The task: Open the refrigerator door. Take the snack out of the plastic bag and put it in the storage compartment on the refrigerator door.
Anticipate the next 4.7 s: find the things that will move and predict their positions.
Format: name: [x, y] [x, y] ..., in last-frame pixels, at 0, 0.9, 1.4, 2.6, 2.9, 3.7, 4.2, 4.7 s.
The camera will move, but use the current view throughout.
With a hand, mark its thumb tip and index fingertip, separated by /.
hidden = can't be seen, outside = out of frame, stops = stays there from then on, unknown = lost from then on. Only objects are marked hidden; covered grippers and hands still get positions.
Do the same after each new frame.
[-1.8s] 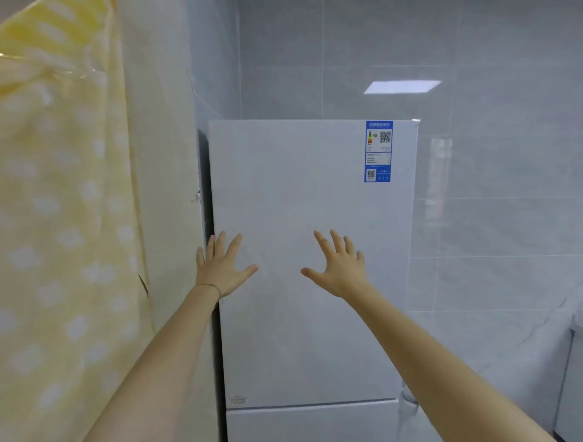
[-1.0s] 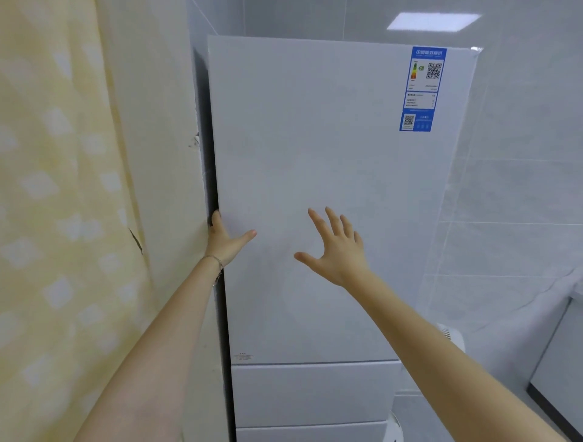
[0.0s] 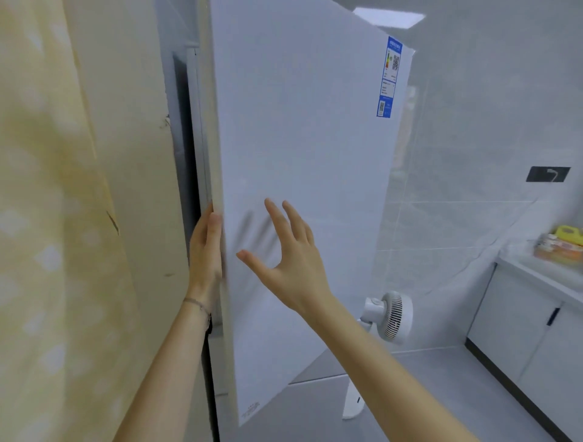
white upper refrigerator door: [305, 182] outside outside outside stops
left hand: [217, 208]/[226, 195] [469, 325]/[408, 269] [576, 362]/[505, 296] outside outside unknown
right hand: [240, 250]/[269, 197] [541, 325]/outside outside outside unknown

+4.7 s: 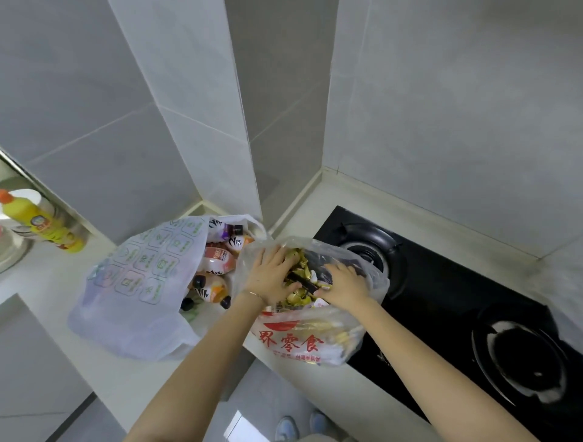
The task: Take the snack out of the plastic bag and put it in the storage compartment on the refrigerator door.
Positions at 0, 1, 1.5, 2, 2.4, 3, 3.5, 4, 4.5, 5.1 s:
black stick packet with gold ends: [303, 282] [306, 294] [305, 283] [302, 280] [250, 270] outside hidden hidden hidden hidden
yellow snack pouch with white top: [314, 276] [314, 282] [322, 272] [320, 277] [300, 272] outside hidden hidden hidden hidden
left hand: [299, 280]/[298, 250] [297, 283]/[293, 282] [299, 285]/[296, 278] [295, 283]/[292, 283] [253, 282]/[248, 275] outside unknown
right hand: [313, 291]/[325, 264] [313, 290]/[324, 296] [322, 273]/[327, 277] [317, 270]/[318, 271] [296, 268]/[298, 260] outside unknown

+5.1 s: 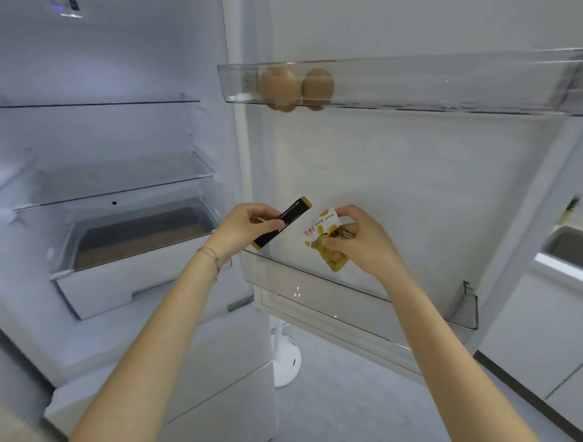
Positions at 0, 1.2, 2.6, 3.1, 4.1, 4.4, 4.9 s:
black stick packet with gold ends: [281, 223] [287, 274] hidden hidden hidden hidden hidden
yellow snack pouch with white top: [329, 240] [324, 290] hidden hidden hidden hidden hidden
left hand: [283, 222]/[286, 219] [320, 241]/[322, 240] unknown
right hand: [323, 238]/[328, 216] [348, 250]/[365, 226] unknown

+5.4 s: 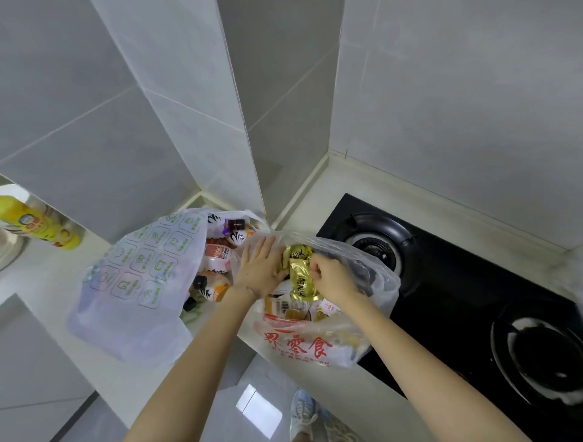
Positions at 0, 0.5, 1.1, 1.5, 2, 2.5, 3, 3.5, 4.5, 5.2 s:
gold foil snack packet: [302, 278] [327, 266] [336, 267] [333, 262] [342, 250] [342, 257] [340, 313] outside hidden hidden
crumpled gold foil snack packet: [295, 255] [295, 255] [302, 253] [300, 253] [298, 242] [287, 246] [289, 334] outside hidden hidden
left hand: [287, 267]/[284, 241] [290, 257]/[280, 245] [288, 252]/[283, 257] [290, 235]/[290, 239] [286, 226]/[287, 235] [289, 243]/[292, 235] [301, 332]/[291, 321] outside unknown
right hand: [318, 273]/[315, 275] [340, 248]/[341, 252] [350, 246]/[348, 249] [345, 240]/[347, 243] [353, 224]/[357, 236] [329, 254]/[335, 246] [328, 322]/[334, 296] outside unknown

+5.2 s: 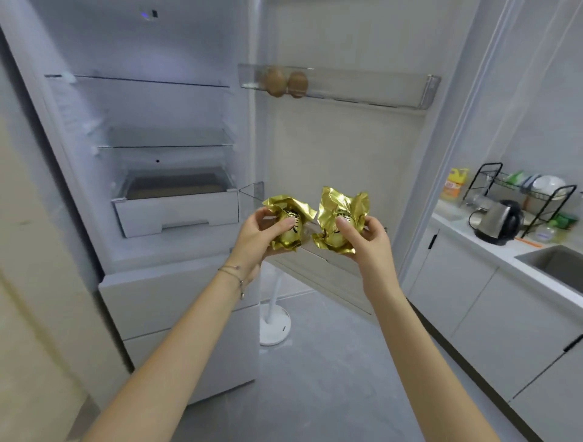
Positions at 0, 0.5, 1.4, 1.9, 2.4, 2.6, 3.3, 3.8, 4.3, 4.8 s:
gold foil snack packet: [341, 221] [332, 174] [350, 154] [357, 70] [380, 51] [382, 78] [371, 94] [371, 94] [371, 94] hidden
crumpled gold foil snack packet: [289, 222] [282, 171] [250, 120] [225, 39] [270, 18] [283, 37] [272, 51] [272, 51] hidden hidden
left hand: [293, 221]/[286, 210] [288, 171]/[281, 165] [278, 133]/[287, 121] [268, 57]/[279, 49] [313, 38]/[315, 23] [320, 59]/[326, 46] [320, 51]/[324, 40] [340, 92]/[346, 54] [541, 221]/[561, 163] outside
right hand: [336, 219]/[343, 217] [324, 167]/[330, 165] [310, 138]/[321, 139] [301, 54]/[317, 56] [334, 42]/[352, 29] [335, 61]/[362, 40] [341, 53]/[360, 48] [357, 106]/[398, 57] [580, 252]/outside outside

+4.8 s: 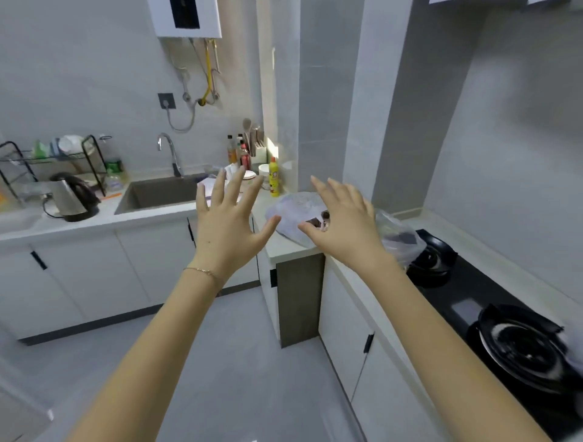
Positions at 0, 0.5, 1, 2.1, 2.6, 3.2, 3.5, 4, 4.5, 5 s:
white stick packet: hidden hidden [378, 244] [378, 244] [376, 245] [384, 231] [389, 225] [380, 226] [392, 224] [379, 229]
white stick packet with red-brown print: hidden hidden hidden [365, 239] [365, 239] [368, 237] [372, 222] [370, 219] [371, 212] [355, 224]
left hand: [276, 213]/[259, 176] [329, 186]/[322, 164] [363, 196]/[359, 184] [361, 236]/[367, 232] [359, 239]/[366, 239] [363, 234]/[364, 236] [367, 224]/[366, 225] [371, 212]/[371, 214] [374, 207]/[374, 209] [360, 219]/[353, 221]
right hand: [300, 219]/[314, 173] [348, 190]/[363, 162] [382, 207]/[394, 190] [382, 240]/[386, 238] [380, 243]/[384, 243] [385, 226]/[388, 225] [388, 220]/[388, 217] [379, 218]/[379, 222] [392, 216]/[392, 214] [376, 220]/[378, 221]

